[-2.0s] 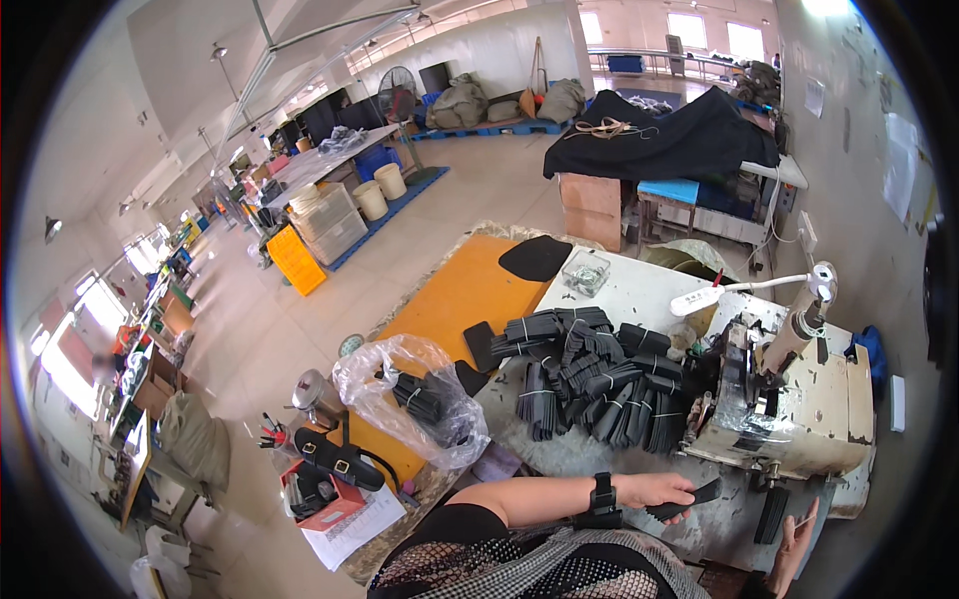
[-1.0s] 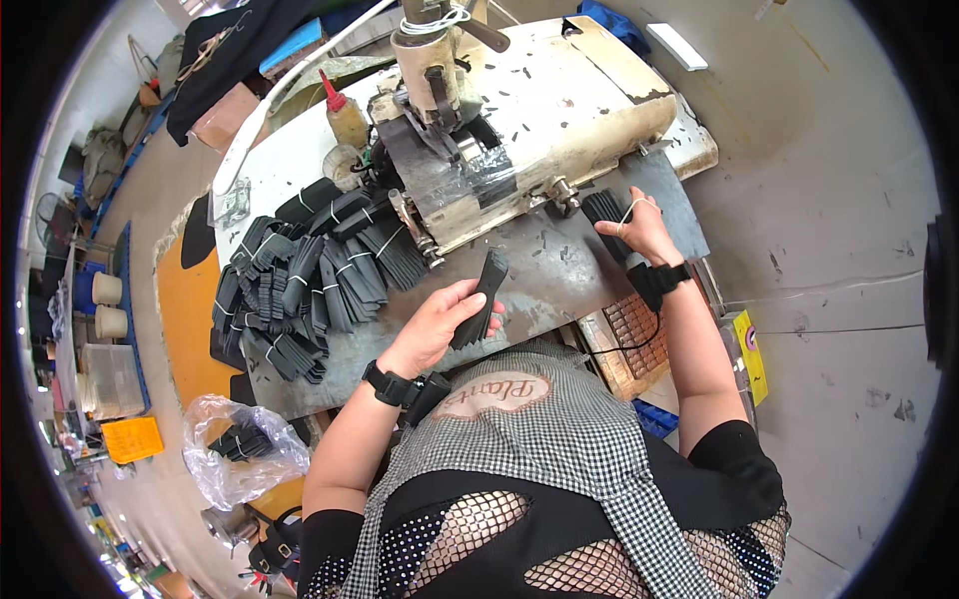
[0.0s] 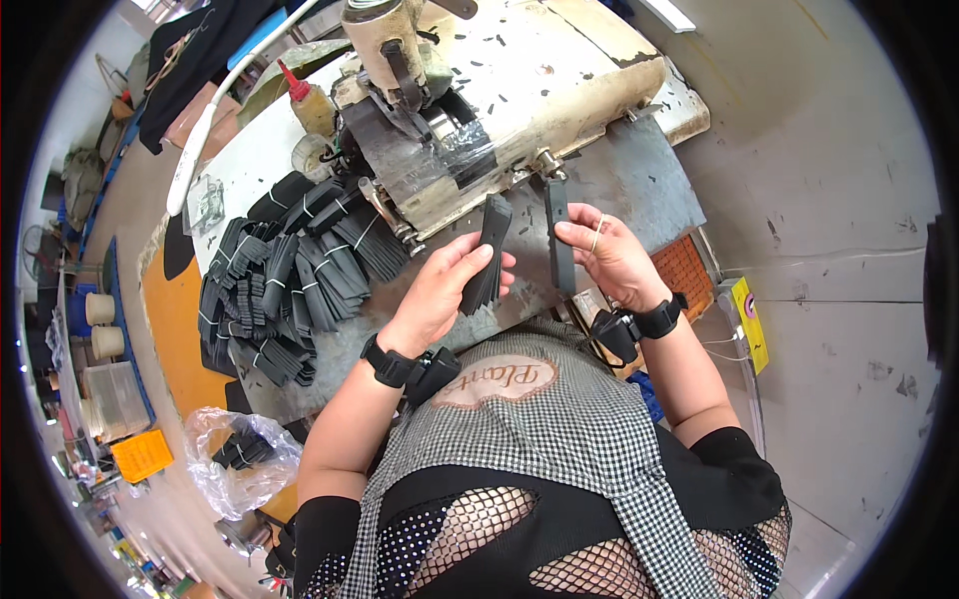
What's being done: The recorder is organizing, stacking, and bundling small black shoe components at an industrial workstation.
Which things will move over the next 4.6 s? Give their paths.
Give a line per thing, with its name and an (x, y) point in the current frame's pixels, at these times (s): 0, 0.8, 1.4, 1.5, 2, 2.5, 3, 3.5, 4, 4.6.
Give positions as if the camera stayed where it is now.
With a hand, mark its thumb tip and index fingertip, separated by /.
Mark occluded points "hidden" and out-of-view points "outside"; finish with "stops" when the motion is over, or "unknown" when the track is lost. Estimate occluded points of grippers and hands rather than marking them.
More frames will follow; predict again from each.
stack of black strips: (487, 255) (484, 269) (499, 285) (520, 290) (479, 325) (405, 322) (418, 361) (366, 331) (336, 268) (367, 278)
stack of black strips: (559, 237) (623, 296) (617, 323) (579, 349) (552, 383) (512, 245) (398, 327) (460, 250) (441, 253) (433, 264)
white rubber band: (598, 232) hidden hidden hidden hidden (477, 275) (433, 344) (430, 302) (390, 247) hidden
left hand: (486, 248)/(503, 242) (478, 257)/(501, 249) (491, 276)/(533, 263) (499, 287)/(539, 273) (466, 309)/(511, 320) (390, 307)/(428, 315) (401, 378)/(432, 360) (343, 337)/(389, 317) (306, 260)/(344, 236) (336, 276)/(376, 229)
right hand: (564, 224)/(557, 213) (641, 281)/(584, 263) (657, 305)/(580, 308) (615, 338)/(533, 340) (589, 367)/(516, 369) (531, 183)/(478, 205) (408, 309)/(386, 303) (454, 235)/(447, 235) (429, 254)/(439, 202) (411, 269)/(413, 213)

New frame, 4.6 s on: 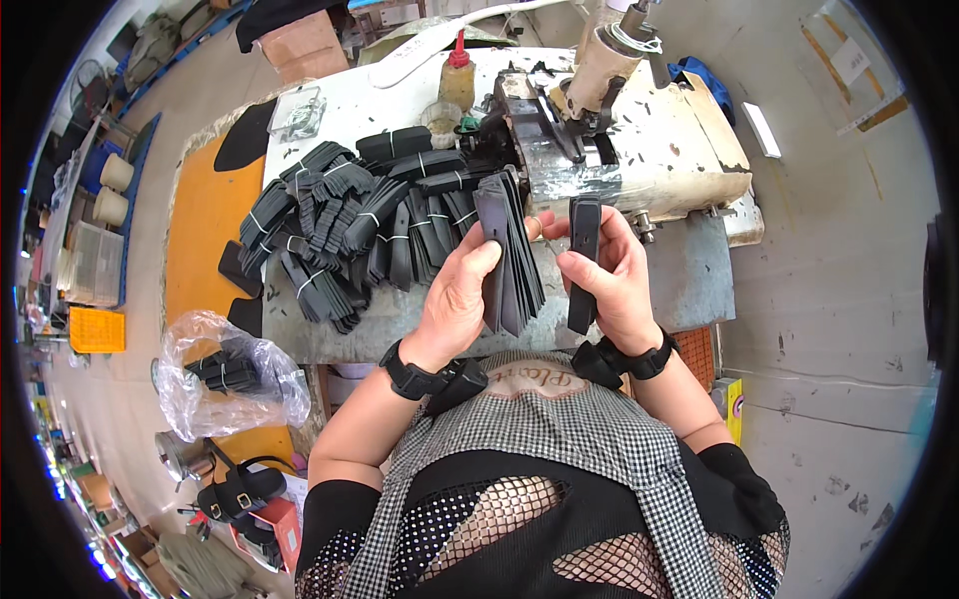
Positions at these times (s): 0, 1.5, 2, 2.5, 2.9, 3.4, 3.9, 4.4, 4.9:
stack of black strips: (508, 252) (557, 288) (561, 307) (557, 267) (570, 259) (449, 272) (520, 301) (479, 330) (412, 323)
stack of black strips: (583, 264) (617, 290) (631, 308) (596, 315) (602, 272) (476, 274) (542, 315) (503, 315) (432, 311)
white rubber band: hidden (608, 301) (629, 330) (567, 297) (564, 268) (465, 291) (512, 320) (509, 309) (451, 317)
left hand: (489, 236)/(527, 214) (546, 314)/(546, 265) (551, 329)/(548, 282) (560, 268)/(555, 246) (576, 277)/(552, 208) (453, 274)/(473, 258) (520, 324)/(516, 270) (532, 334)/(498, 302) (481, 349)/(468, 286)
right hand: (562, 260)/(572, 216) (624, 260)/(601, 251) (637, 283)/(603, 261) (581, 297)/(587, 273) (594, 260)/(587, 241) unknown

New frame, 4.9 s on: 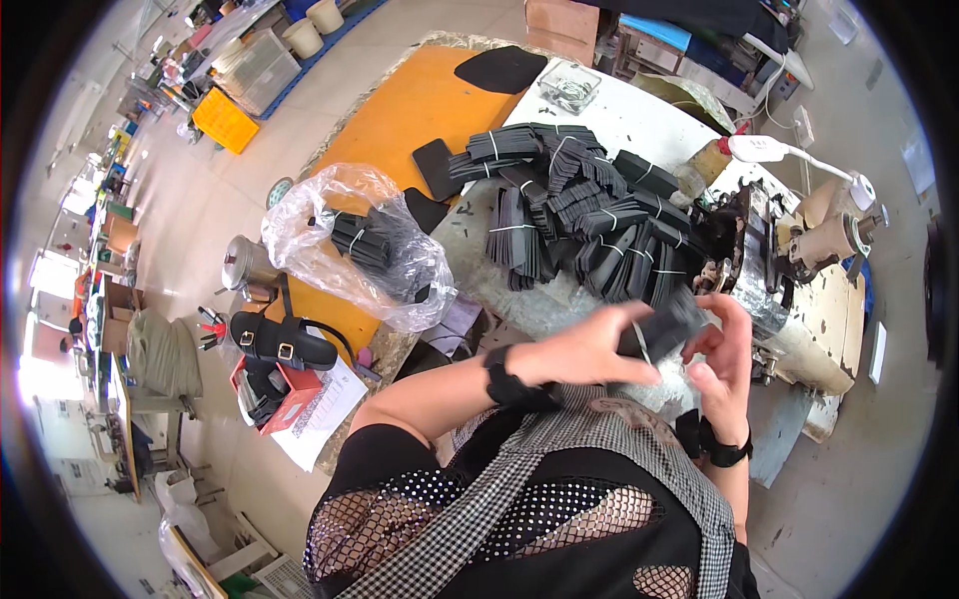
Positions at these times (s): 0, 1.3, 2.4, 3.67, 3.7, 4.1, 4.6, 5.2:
stack of black strips: (655, 329) (397, 223) stops
stack of black strips: (673, 331) (406, 239) stops
left hand: (652, 381)/(663, 328) (666, 386)/(680, 372) (662, 402)/(669, 386) (666, 400)/(664, 399) (667, 397)/(664, 400) (669, 371)/(669, 373) (674, 364)/(682, 362) (645, 321)/(644, 312)
right hand: (690, 365)/(712, 302) (665, 420)/(672, 399) (665, 433)/(664, 418) (646, 453)/(666, 415) (645, 454)/(667, 413) (646, 441)/(676, 400) (651, 432)/(665, 393) (673, 422)/(685, 392)

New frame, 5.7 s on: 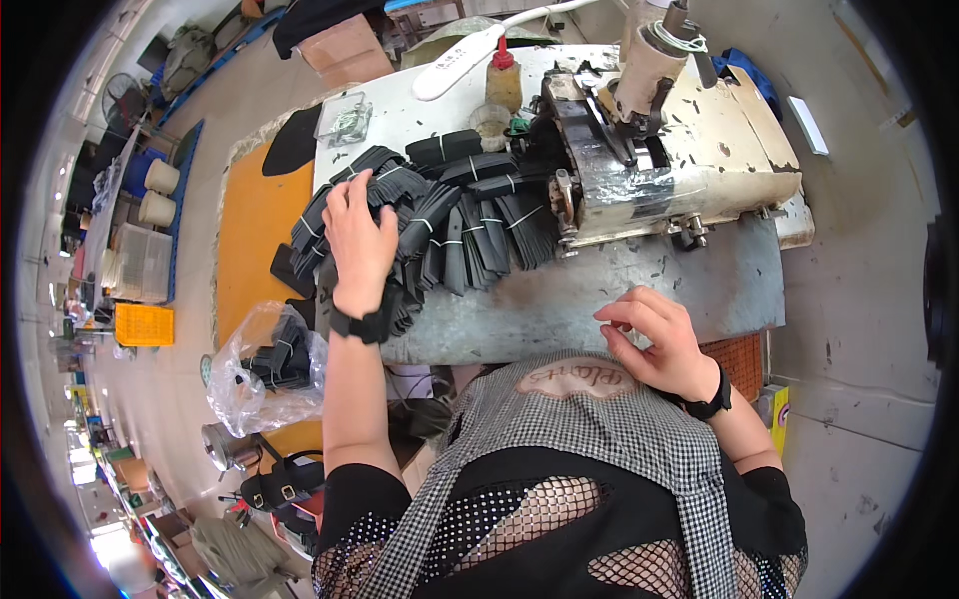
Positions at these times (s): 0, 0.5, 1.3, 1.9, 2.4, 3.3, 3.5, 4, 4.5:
stack of black strips: (367, 207) (357, 191) (630, 275) (636, 280) (633, 282) (638, 290) (646, 297) stops
white rubber band: hidden hidden hidden (619, 285) (616, 288) (717, 262) stops
left hand: (385, 211)/(363, 173) (366, 209)/(361, 166) (586, 328)/(614, 266) (613, 316)/(597, 260) (591, 313)/(597, 259) (613, 314)/(598, 278) (625, 330)/(604, 289) (615, 301)/(592, 284) (617, 304)/(594, 280)
right hand: (613, 332)/(607, 320) (603, 339)/(598, 323) (621, 250)/(595, 240) (635, 277)/(636, 265) (611, 302)/(620, 294) (663, 294)/(673, 292) (627, 309)/(644, 300) (620, 317)/(647, 302) (625, 311)/(649, 299)

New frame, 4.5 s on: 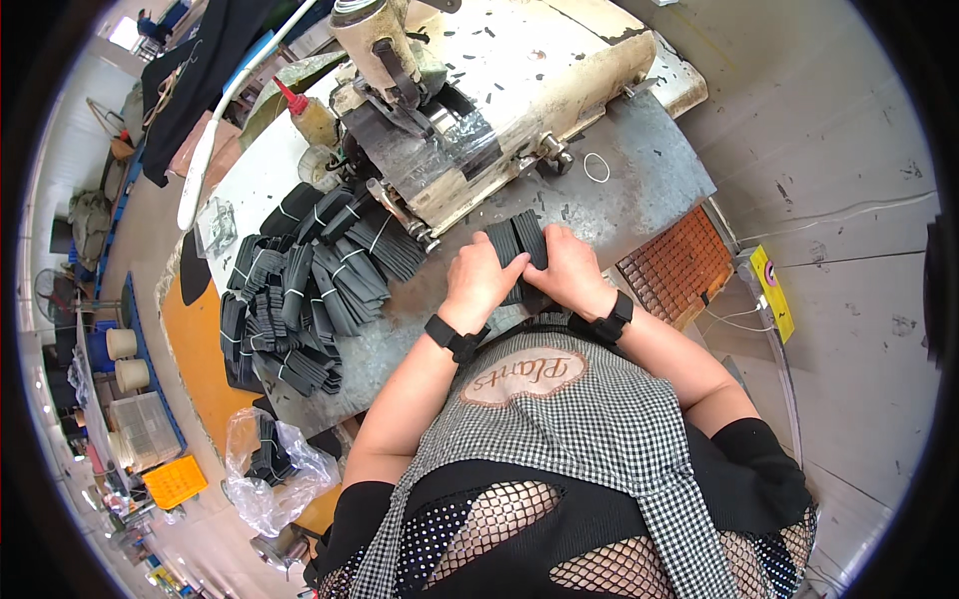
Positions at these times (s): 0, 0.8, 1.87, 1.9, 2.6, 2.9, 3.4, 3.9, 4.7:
stack of black strips: (529, 244) (532, 256) (529, 257) (529, 256) (533, 254) (538, 244) (481, 257) (457, 263) (514, 117)
stack of black strips: (503, 249) (515, 261) (513, 261) (513, 260) (516, 264) (515, 258) hidden hidden (476, 273)
left hand: (517, 263)/(484, 252) (515, 261)/(515, 247) (517, 269)/(506, 240) (517, 269)/(506, 241) (519, 271)/(515, 254) (520, 262)/(510, 250) (464, 234)/(473, 150) (432, 218)/(445, 170) (526, 267)/(532, 258)
right hand: (528, 266)/(549, 240) (538, 264)/(529, 248) (536, 272)/(523, 230) (535, 272)/(524, 228) (536, 267)/(548, 252) (538, 253)/(551, 235) (500, 259)/(494, 249) (475, 259)/(458, 274) (467, 167)/(504, 218)

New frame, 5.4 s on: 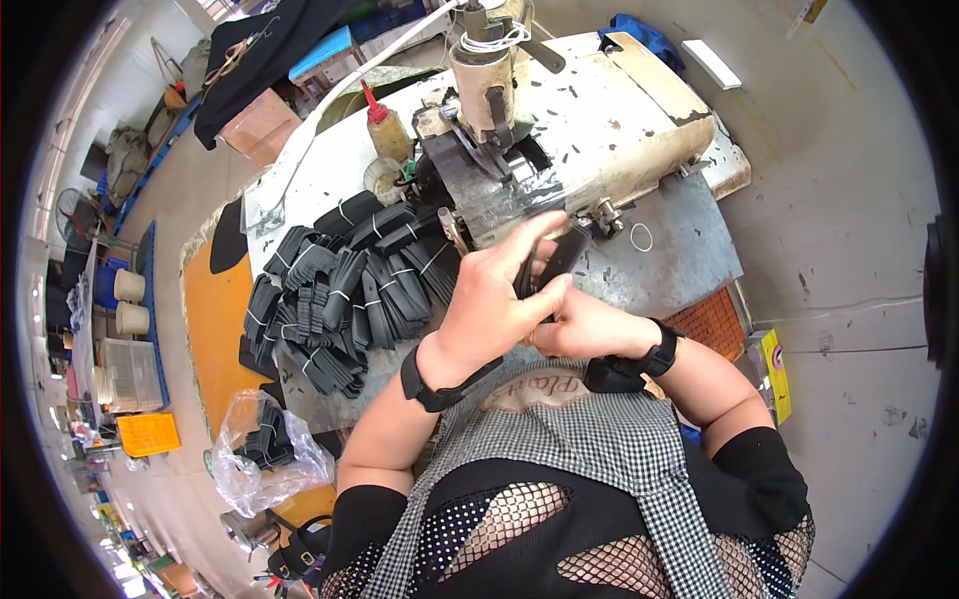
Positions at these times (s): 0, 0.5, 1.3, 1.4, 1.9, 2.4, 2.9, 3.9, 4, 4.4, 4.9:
stack of black strips: (557, 262) (532, 250) (557, 228) (564, 228) (553, 243) (528, 261) (513, 240) (519, 230) stops
left hand: (555, 280)/(564, 224) (510, 266)/(500, 224) (494, 254)/(489, 224) (433, 222)/(429, 199) (381, 211)/(389, 197) (511, 273)/(544, 232) (492, 241)/(507, 216) (493, 231)/(506, 206) stops
right hand: (508, 323)/(501, 288) (538, 276)/(553, 304) (557, 261)/(563, 291) (564, 258)/(570, 290) (551, 277)/(568, 305) (503, 281)/(519, 301) (503, 260)/(513, 278) (509, 239)/(515, 265) (514, 239)/(518, 266) (515, 233)/(515, 264) (520, 230)/(513, 263)

